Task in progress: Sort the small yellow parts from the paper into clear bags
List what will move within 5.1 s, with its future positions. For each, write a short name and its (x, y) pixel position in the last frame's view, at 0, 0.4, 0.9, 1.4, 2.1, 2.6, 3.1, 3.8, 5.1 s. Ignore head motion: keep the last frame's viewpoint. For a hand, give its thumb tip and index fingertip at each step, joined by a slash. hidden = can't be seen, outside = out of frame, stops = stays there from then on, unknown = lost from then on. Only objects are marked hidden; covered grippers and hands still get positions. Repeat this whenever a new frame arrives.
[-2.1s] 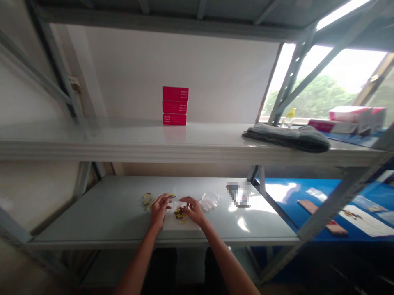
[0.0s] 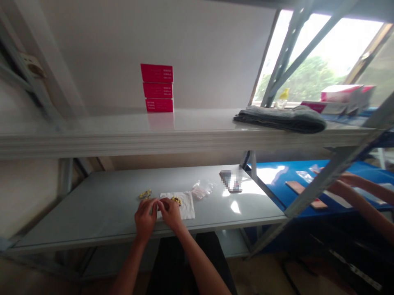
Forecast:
small clear plastic bag: (156, 206) (159, 203) (155, 204) (159, 204) (158, 207) (157, 201) (165, 198) (171, 193) (196, 191)
left hand: (156, 203)/(158, 199) (158, 204)/(159, 197) (149, 201)/(150, 197) (159, 204)/(162, 200) (157, 204)/(158, 205) (154, 198)/(156, 194) (161, 195)/(158, 188) (167, 186)/(164, 180) (144, 198)/(145, 195)
right hand: (160, 201)/(157, 204) (164, 200)/(161, 205) (163, 203)/(161, 206) (162, 201)/(160, 204) (162, 203)/(161, 209) (164, 201)/(163, 201) (176, 195)/(172, 191) (180, 196)/(177, 196) (190, 193)/(187, 191)

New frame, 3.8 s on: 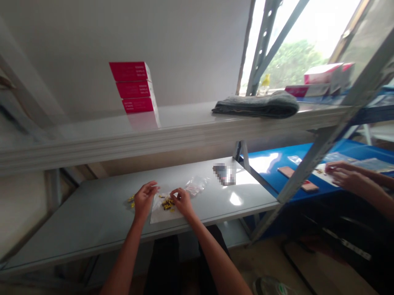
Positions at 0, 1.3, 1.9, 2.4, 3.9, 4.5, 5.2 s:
small clear plastic bag: (163, 194) (188, 188) hidden hidden hidden hidden hidden
small clear plastic bag: hidden (135, 202) (146, 209) (148, 210) (144, 205) (159, 197) (187, 188)
left hand: (157, 187)/(154, 182) (137, 203)/(138, 199) (146, 205)/(146, 203) (149, 208)/(149, 207) unknown
right hand: (173, 195)/(171, 196) (182, 192)/(179, 190) (149, 209)/(146, 215) (150, 208)/(150, 214) (157, 201)/(154, 198) (171, 198)/(168, 199) (182, 187)/(182, 188)

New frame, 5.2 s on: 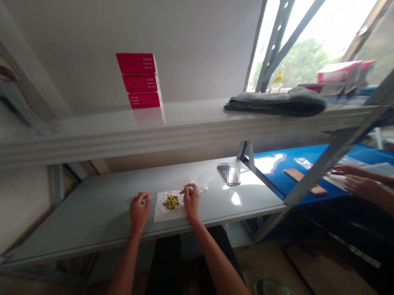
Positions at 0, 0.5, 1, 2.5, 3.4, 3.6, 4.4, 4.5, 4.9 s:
small clear plastic bag: hidden (140, 200) (144, 207) (148, 211) (145, 205) (145, 205) (162, 197) (165, 196) (167, 194)
left hand: (151, 196)/(151, 194) (141, 201)/(143, 199) (147, 205)/(147, 200) (150, 205)/(151, 207) (144, 199)/(140, 192) (145, 202)/(139, 192) (161, 202)/(159, 190) (162, 201)/(159, 190) (160, 193)/(158, 188)
right hand: (187, 186)/(186, 187) (191, 189)/(191, 184) (146, 203)/(144, 207) (153, 205)/(151, 211) (153, 202)/(148, 205) (160, 199)/(153, 202) (177, 194)/(174, 191) (178, 195)/(175, 191) (178, 195)/(176, 196)

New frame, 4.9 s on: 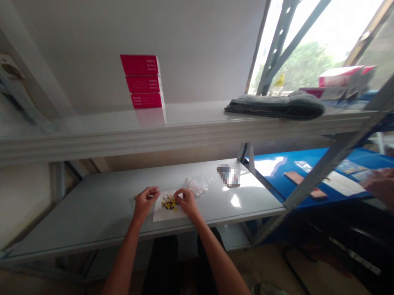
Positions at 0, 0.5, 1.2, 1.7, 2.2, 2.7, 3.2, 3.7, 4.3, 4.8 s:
small clear plastic bag: (167, 194) (170, 195) (171, 189) (168, 193) (168, 196) (187, 186) hidden hidden hidden hidden
small clear plastic bag: (134, 199) (134, 199) (134, 199) (134, 199) (134, 199) (134, 199) (139, 199) (140, 206) (143, 206) (145, 208)
left hand: (160, 192)/(158, 188) (163, 198)/(165, 197) (162, 201)/(163, 192) (164, 201)/(165, 194) (163, 200)/(162, 195) (158, 199)/(159, 195) (143, 204)/(145, 201) (143, 203)/(141, 202) (144, 204)/(146, 202) (148, 207)/(149, 209)
right hand: (177, 196)/(175, 197) (178, 195)/(175, 197) (178, 193)/(178, 194) (175, 196)/(174, 197) (175, 198)/(173, 198) (184, 189)/(184, 189) (189, 187)/(189, 189) (142, 211)/(139, 211) (145, 203)/(144, 206) (152, 203)/(148, 208)

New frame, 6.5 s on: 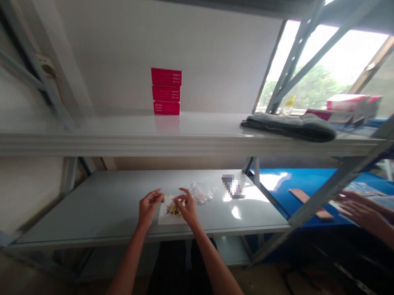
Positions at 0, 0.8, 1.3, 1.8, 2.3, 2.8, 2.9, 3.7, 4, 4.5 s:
small clear plastic bag: (167, 199) (178, 194) (198, 190) (196, 188) (195, 187) (195, 187) (195, 187) hidden hidden hidden
left hand: (163, 195)/(160, 189) (174, 188)/(171, 183) (169, 201)/(169, 197) (165, 202)/(167, 200) (163, 203)/(167, 200) (150, 206)/(151, 210) (150, 206)/(150, 211) (165, 203)/(164, 196) (159, 201)/(161, 199) (155, 198)/(155, 195)
right hand: (177, 199)/(178, 193) (185, 199)/(182, 200) (199, 192)/(198, 190) (202, 193)/(201, 186) (203, 196)/(200, 189) (207, 198)/(202, 201) (206, 198)/(201, 200) (173, 199)/(170, 200) (183, 207)/(181, 205) (181, 207)/(177, 207)

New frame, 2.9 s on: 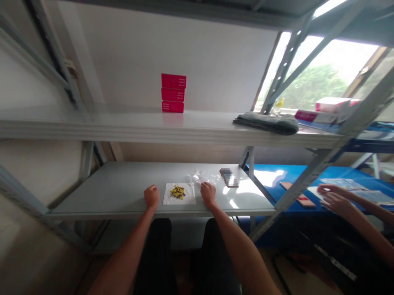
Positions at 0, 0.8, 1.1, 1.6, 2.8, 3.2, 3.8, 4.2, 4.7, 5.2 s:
left hand: (157, 190)/(157, 194) (170, 187)/(169, 182) (165, 185)/(166, 184) (161, 183)/(161, 181) (162, 183)/(161, 179) (166, 184)/(166, 182) (169, 186)/(169, 184) (159, 182)/(157, 182) stops
right hand: (204, 186)/(200, 188) (176, 184)/(174, 185) (184, 191)/(183, 190) (183, 192)/(179, 192) (177, 190)/(174, 189) (177, 189)/(175, 190) (176, 189)/(171, 187) (169, 196)/(166, 194) (173, 191)/(171, 193) (171, 190)/(171, 189)

